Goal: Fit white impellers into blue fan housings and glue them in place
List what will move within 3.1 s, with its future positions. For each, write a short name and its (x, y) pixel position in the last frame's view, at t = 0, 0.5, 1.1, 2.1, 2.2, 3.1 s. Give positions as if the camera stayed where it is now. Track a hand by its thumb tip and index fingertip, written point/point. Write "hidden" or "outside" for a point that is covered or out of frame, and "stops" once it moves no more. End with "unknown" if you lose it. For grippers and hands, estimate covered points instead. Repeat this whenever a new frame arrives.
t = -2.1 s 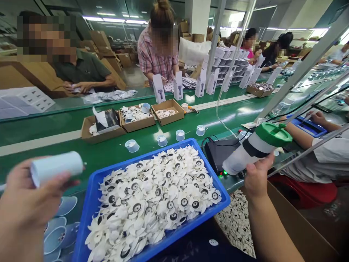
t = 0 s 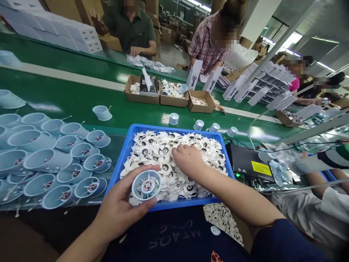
light blue fan housing: (146, 186) (150, 187) (162, 187) (128, 109) (126, 104) hidden
glue dispenser bottle with green cap: (324, 159) (324, 159) (324, 159) (324, 159) (324, 159) (313, 143)
left hand: (156, 194)/(151, 170) (156, 196)/(155, 172) (164, 191)/(169, 174) unknown
right hand: (179, 156)/(176, 155) (176, 174)/(170, 171) (163, 190)/(162, 185) unknown

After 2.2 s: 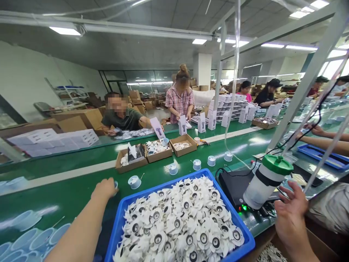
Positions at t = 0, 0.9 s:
glue dispenser bottle with green cap: (266, 180) (206, 185)
left hand: (126, 174)/(120, 175) outside/(196, 247)
right hand: (269, 196)/(283, 178) (212, 201)/(186, 184)

